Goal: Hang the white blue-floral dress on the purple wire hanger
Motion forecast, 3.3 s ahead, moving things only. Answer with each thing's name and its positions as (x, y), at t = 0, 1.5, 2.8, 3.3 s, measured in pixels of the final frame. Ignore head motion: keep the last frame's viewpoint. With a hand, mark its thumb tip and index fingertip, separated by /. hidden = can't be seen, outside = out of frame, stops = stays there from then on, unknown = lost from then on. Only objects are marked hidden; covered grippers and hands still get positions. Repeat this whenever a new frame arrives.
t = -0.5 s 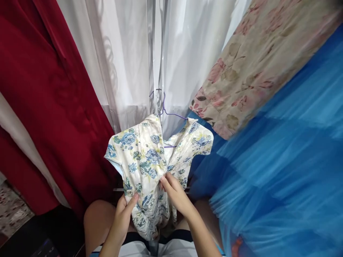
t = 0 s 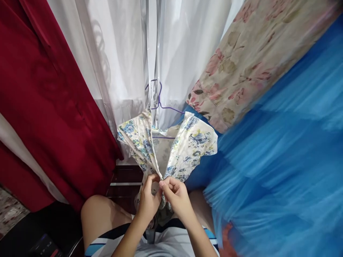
white blue-floral dress: (166, 161) (157, 148) (180, 204) (183, 162)
left hand: (160, 186)/(158, 181) (106, 116)/(109, 118) (157, 203)/(154, 201) (159, 176)/(160, 172)
right hand: (161, 183)/(165, 193) (165, 145)/(171, 154) (194, 178)/(196, 182) (198, 105)/(198, 108)

